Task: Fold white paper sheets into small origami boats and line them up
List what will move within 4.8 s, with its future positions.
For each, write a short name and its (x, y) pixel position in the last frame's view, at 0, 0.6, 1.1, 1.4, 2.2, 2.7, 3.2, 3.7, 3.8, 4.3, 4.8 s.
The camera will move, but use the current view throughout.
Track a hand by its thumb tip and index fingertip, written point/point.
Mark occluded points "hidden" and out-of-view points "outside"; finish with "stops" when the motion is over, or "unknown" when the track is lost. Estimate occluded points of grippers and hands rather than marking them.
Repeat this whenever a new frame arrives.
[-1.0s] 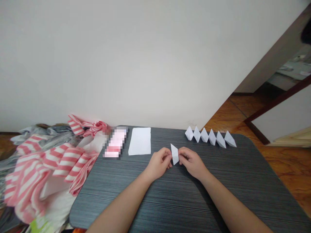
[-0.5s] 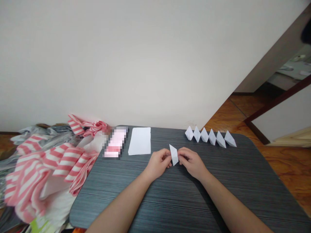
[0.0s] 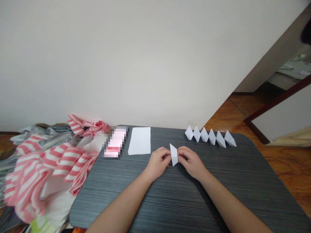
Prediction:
left hand: (172, 156)/(175, 157) (172, 157)/(176, 160) (171, 157)/(175, 161) (172, 159)/(176, 161) (172, 159)/(174, 162) (173, 159)/(173, 162) (173, 160)/(174, 162) (171, 158)/(174, 159) (170, 157)/(174, 156) (173, 161)/(177, 162) (166, 149)/(168, 148)
right hand: (179, 156)/(176, 159) (179, 157)/(175, 159) (178, 157)/(177, 161) (178, 158)/(177, 161) (178, 159)/(177, 161) (178, 158)/(177, 161) (178, 158)/(176, 160) (178, 157)/(177, 159) (180, 155)/(179, 157) (183, 154)/(179, 148) (184, 156)/(183, 158)

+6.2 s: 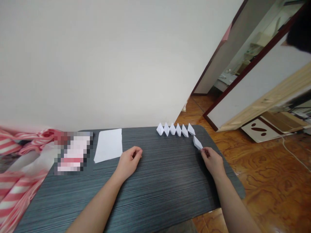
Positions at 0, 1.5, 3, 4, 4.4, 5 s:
white paper sheet: (109, 145) (105, 145) (135, 137) (148, 151) (147, 155) (148, 154)
left hand: (141, 152)/(143, 155) (119, 145)/(119, 139) (124, 145)/(130, 140) (138, 149)/(141, 147) (136, 149)/(139, 147) (138, 149)/(138, 146)
right hand: (201, 151)/(202, 150) (153, 155)/(151, 153) (154, 149)/(152, 147) (156, 149)/(152, 144) (157, 149)/(152, 148) (160, 145)/(154, 140)

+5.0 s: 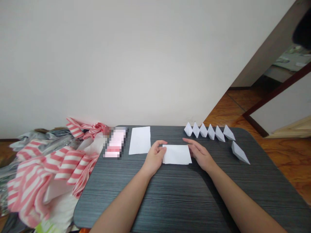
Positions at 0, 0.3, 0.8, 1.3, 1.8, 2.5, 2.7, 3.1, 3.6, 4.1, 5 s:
white paper sheet: (176, 154) (176, 154) (178, 151) (178, 151) (177, 150) (177, 150) (181, 156) (183, 161) (184, 165) stops
left hand: (167, 148)/(167, 144) (167, 148)/(168, 144) (170, 149)/(171, 150) (170, 149)/(171, 150) (169, 149)/(170, 150) (169, 149)/(170, 150) (172, 153)/(173, 154) (174, 157)/(176, 160) (175, 159)/(176, 163) (175, 160)/(176, 164) (175, 158)/(177, 161)
right hand: (190, 147)/(184, 141) (185, 152)/(182, 146) (187, 149)/(185, 142) (187, 149)/(185, 142) (187, 149)/(185, 141) (187, 148)/(185, 141) (188, 148)/(184, 142) (181, 155)/(178, 156) (180, 155)/(177, 157) (180, 155)/(178, 157) (181, 153)/(181, 160)

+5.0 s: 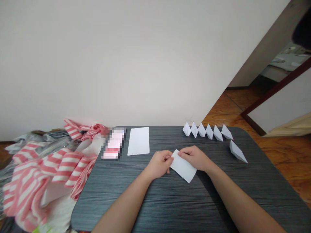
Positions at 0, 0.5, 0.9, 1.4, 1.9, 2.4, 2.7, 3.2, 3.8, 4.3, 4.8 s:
white paper sheet: (183, 166) (182, 164) (181, 163) (181, 157) (178, 156) (176, 154) (174, 154) (169, 151) (171, 151) (173, 150) (174, 152)
left hand: (174, 158)/(176, 161) (173, 157)/(175, 160) (172, 157)/(174, 160) (173, 154)/(174, 158) (170, 152)/(169, 157) (168, 150)/(168, 156) (166, 150)/(165, 156) (161, 149)/(161, 155) (163, 149)/(162, 155) (167, 152)/(168, 156) (168, 153)/(169, 156)
right hand: (180, 154)/(180, 161) (181, 154)/(181, 160) (182, 155)/(181, 160) (184, 149)/(183, 155) (182, 151)/(185, 158) stops

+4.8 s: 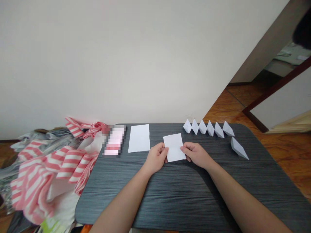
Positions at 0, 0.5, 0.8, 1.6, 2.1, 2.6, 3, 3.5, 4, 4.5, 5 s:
white paper sheet: (174, 148) (175, 149) (174, 152) (173, 149) (173, 149) (173, 153) (173, 156) (173, 158) (174, 160) (175, 161) (175, 158)
left hand: (168, 149)/(169, 152) (169, 147)/(170, 145) (166, 146)/(169, 146) (168, 146)/(168, 145) (168, 146)/(168, 145) (170, 149)/(171, 146) (173, 151)/(174, 154) (174, 151)/(175, 156) (174, 152)/(175, 159) (175, 153)/(175, 160) (173, 151)/(173, 157)
right hand: (182, 148)/(185, 155) (182, 148)/(180, 148) (183, 149)/(178, 148) (181, 148)/(179, 149) (180, 150)/(182, 155) (180, 152)/(182, 158) (179, 155)/(182, 161) (179, 156)/(181, 162) (178, 153)/(178, 158) (178, 153)/(179, 158) (179, 151)/(181, 156)

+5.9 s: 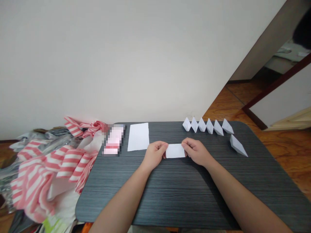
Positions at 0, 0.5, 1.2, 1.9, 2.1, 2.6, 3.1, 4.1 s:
left hand: (168, 145)/(170, 150) (169, 146)/(171, 149) (168, 144)/(169, 145) (171, 147)/(172, 146) (168, 145)/(169, 144) (166, 143)/(167, 144) (170, 146)/(169, 147) (173, 151)/(173, 148)
right hand: (183, 145)/(184, 151) (182, 145)/(183, 151) (181, 146)/(183, 153) (182, 144)/(183, 149) (180, 147)/(181, 151) (181, 151)/(179, 148) (181, 150)/(179, 151) (180, 149)/(179, 147)

